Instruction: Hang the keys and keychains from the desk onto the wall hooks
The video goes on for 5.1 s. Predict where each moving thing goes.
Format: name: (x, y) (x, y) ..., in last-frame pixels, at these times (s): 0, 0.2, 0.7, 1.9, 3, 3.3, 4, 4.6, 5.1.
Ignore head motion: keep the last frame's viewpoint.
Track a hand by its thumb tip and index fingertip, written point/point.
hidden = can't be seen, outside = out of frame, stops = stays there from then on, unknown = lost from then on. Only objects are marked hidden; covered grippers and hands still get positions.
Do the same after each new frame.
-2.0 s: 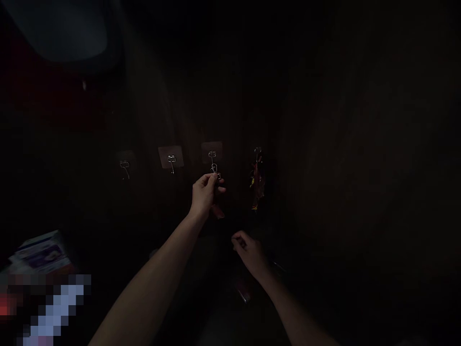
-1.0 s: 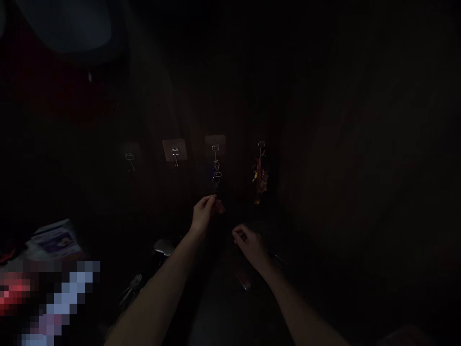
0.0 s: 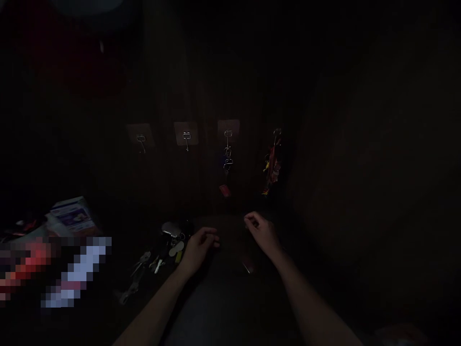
dark keychain with red tag: (247, 262) (247, 262) (247, 262) (224, 244) (215, 237) (214, 237) (212, 245) (214, 241) (220, 240)
left hand: (215, 234)/(216, 232) (215, 241)/(216, 240) (215, 242)/(217, 240) (216, 235)/(215, 233) (206, 231)/(205, 220) (206, 230)/(206, 221) (203, 226)/(205, 232) (207, 230)/(208, 228) (219, 239)/(221, 237)
right hand: (246, 219)/(243, 221) (249, 219)/(247, 221) (250, 233)/(247, 232) (224, 230)/(222, 229) (217, 241)/(216, 232) (217, 243)/(215, 233) (214, 244)/(213, 243) (219, 233)/(220, 246) (223, 230)/(220, 233)

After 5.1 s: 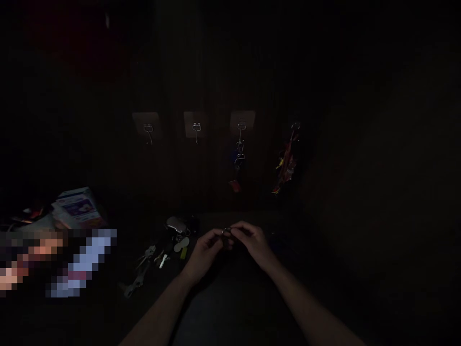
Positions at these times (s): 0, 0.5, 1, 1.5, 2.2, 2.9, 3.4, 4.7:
dark keychain with red tag: (228, 239) (226, 238) (228, 238) (245, 205) (236, 170) (236, 177) stops
right hand: (232, 229)/(229, 232) (232, 231)/(228, 228) (233, 232)/(230, 234) (250, 181)/(250, 185) (244, 144)/(245, 149) (255, 179)/(255, 182) (272, 206)/(271, 209) (238, 232)/(238, 233)

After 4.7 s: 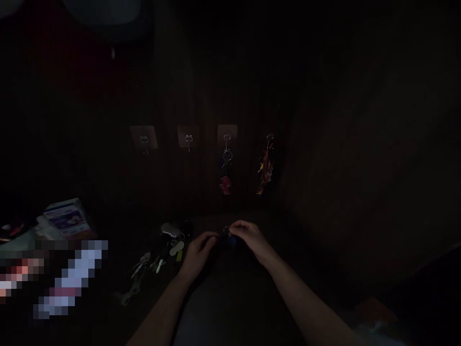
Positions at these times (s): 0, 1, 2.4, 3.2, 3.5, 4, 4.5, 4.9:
keychain with blue fobs: (230, 238) (215, 252) (222, 236) (231, 181) (229, 162) (224, 164) stops
left hand: (216, 238)/(220, 237) (217, 237)/(217, 245) (215, 235)/(221, 245) (216, 235)/(221, 242) (217, 237)/(221, 241) (217, 236)/(221, 241) (218, 239)/(221, 242) (222, 243)/(224, 249)
right hand: (229, 229)/(229, 230) (218, 236)/(215, 238) (229, 222)/(230, 226) (239, 166)/(238, 169) (235, 147)/(234, 149) (232, 155)/(231, 153) (237, 191)/(236, 190) (227, 226)/(224, 226)

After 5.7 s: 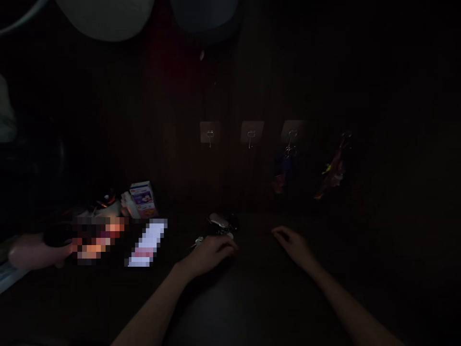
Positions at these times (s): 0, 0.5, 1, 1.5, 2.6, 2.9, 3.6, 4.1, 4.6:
key with yellow tag: (231, 245) (231, 245) (231, 245) hidden (219, 242) (219, 242) (218, 239) stops
left hand: (233, 250)/(240, 254) (199, 249)/(209, 242) (204, 248)/(208, 249) (206, 246)/(211, 243) (213, 247)/(215, 240) (213, 243)/(214, 240) (213, 245)/(216, 237) (213, 238)/(218, 240) (215, 237)/(216, 237)
right hand: (275, 233)/(271, 233) (272, 232)/(268, 233) (238, 244)/(229, 243) (231, 250)/(229, 252) (218, 242)/(215, 243) (220, 243)/(218, 245) (218, 240)/(216, 243) (222, 237)/(217, 239) (224, 235)/(220, 233)

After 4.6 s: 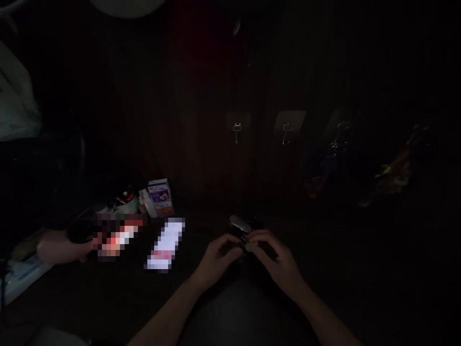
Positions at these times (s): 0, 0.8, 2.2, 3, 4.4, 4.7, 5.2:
key with yellow tag: (243, 248) (237, 184) (234, 156) stops
small ring of silver keys: hidden (217, 246) (217, 246) (217, 246) (233, 230) (238, 232) (239, 237)
left hand: (244, 248)/(243, 247) (241, 180)/(237, 176) (227, 185)/(224, 183) (213, 223)/(216, 221) (229, 223)/(230, 228) (230, 224)/(231, 228) (236, 224)/(237, 230)
right hand: (254, 246)/(249, 243) (269, 234)/(264, 226) (268, 233)/(263, 227) (266, 233)/(262, 227) (256, 234)/(249, 232) (248, 244)/(243, 235) (245, 248)/(247, 242)

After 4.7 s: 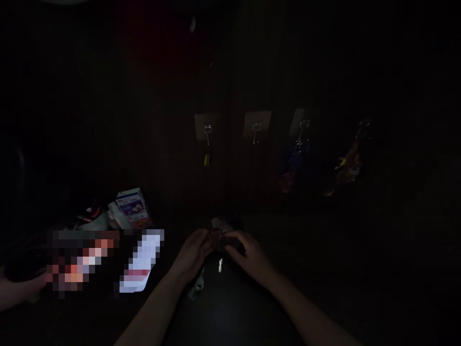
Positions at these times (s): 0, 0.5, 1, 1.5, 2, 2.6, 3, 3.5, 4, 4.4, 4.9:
small ring of silver keys: (218, 236) (219, 241) (222, 234) (224, 234) (231, 238) (233, 240) (229, 237) (224, 235) (226, 233) (226, 234) hidden
left hand: (208, 229)/(210, 233) (214, 229)/(216, 234) (215, 232)/(218, 234) (216, 233)/(222, 234) (225, 247)/(227, 233) (225, 253)/(226, 233) (223, 247)/(224, 232) (216, 237)/(219, 228) (218, 238)/(222, 231) (213, 232)/(218, 228) (208, 222)/(207, 219)
right hand: (228, 248)/(223, 239) (225, 253)/(227, 245) (233, 240)/(230, 239) (235, 236)/(233, 239) (238, 230)/(241, 235) (240, 228)/(241, 232) (236, 234)/(236, 238) (235, 238)/(232, 239) (238, 232)/(237, 234) (239, 233)/(237, 234) (246, 223)/(243, 225)

